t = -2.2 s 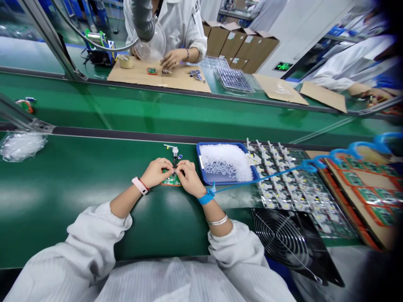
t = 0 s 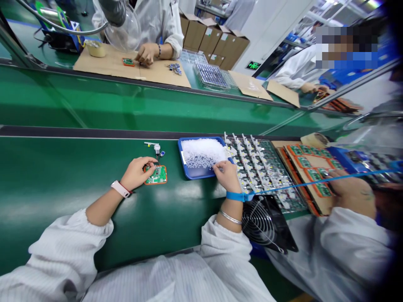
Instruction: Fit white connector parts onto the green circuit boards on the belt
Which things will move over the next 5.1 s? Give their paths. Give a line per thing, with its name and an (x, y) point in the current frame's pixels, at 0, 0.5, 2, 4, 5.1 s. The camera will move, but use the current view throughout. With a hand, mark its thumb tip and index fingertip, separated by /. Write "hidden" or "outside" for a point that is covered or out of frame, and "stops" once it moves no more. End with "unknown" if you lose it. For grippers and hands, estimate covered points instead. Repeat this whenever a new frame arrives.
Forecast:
green circuit board in orange frame: (156, 174) (148, 176) (91, 231) (104, 218) (106, 215)
left hand: (155, 166)/(157, 163) (154, 167)/(158, 163) (160, 168)/(161, 162) (160, 167)/(160, 167) (164, 186)/(161, 168)

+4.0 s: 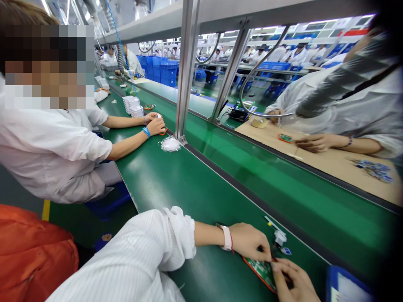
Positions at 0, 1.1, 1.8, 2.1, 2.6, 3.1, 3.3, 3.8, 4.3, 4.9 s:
green circuit board in orange frame: (263, 270) (284, 278) (314, 232) (276, 168) (246, 167) (260, 165) stops
green circuit board in orange frame: (285, 138) (285, 138) (285, 138) (285, 138) (285, 138) (272, 231) (270, 234) (263, 244) (242, 240) (241, 240)
left hand: (270, 261)/(268, 260) (265, 291)/(273, 265) (266, 229)/(264, 213) (257, 173)/(252, 161) (232, 171)/(235, 159) (275, 229)/(283, 210) (282, 250)/(296, 231) (275, 270)/(287, 241) (267, 274)/(276, 247) (265, 272)/(272, 244)

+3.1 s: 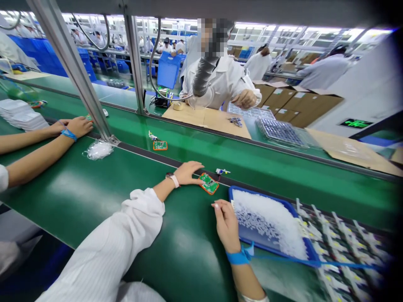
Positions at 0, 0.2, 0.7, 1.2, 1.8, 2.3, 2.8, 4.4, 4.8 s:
green circuit board in orange frame: (208, 183) (208, 186) (207, 197) (208, 207) (208, 207) (205, 211) (203, 213) (208, 211) (205, 213)
left hand: (202, 182)/(202, 167) (208, 194)/(211, 177) (207, 210)/(209, 187) (203, 217)/(204, 195) (202, 216)/(202, 194) (201, 222)/(202, 200) (203, 205)/(202, 206) stops
right hand: (216, 205)/(211, 207) (216, 205)/(211, 207) (218, 208)/(215, 209) (279, 232)/(278, 237) (272, 237)/(271, 243) (256, 221)/(254, 224) (207, 205)/(205, 209) (272, 240)/(269, 244) unknown

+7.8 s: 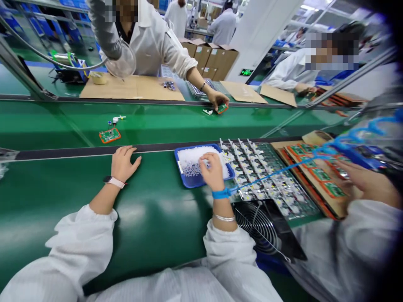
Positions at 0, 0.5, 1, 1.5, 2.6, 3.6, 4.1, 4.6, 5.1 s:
left hand: (140, 157)/(138, 150) (140, 166)/(138, 159) stops
right hand: (200, 163)/(198, 163) (209, 172)/(209, 174) (209, 171)/(209, 175) (209, 171)/(209, 175) (220, 164)/(218, 165) (217, 158)/(215, 160) stops

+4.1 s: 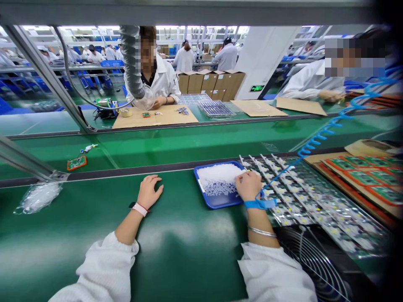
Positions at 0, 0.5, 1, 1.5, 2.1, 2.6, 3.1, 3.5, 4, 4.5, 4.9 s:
right hand: (239, 178)/(238, 180) (240, 178)/(239, 179) (241, 178)/(239, 179) (241, 179)/(239, 181) (241, 184)/(239, 186) (234, 194)/(235, 198) unknown

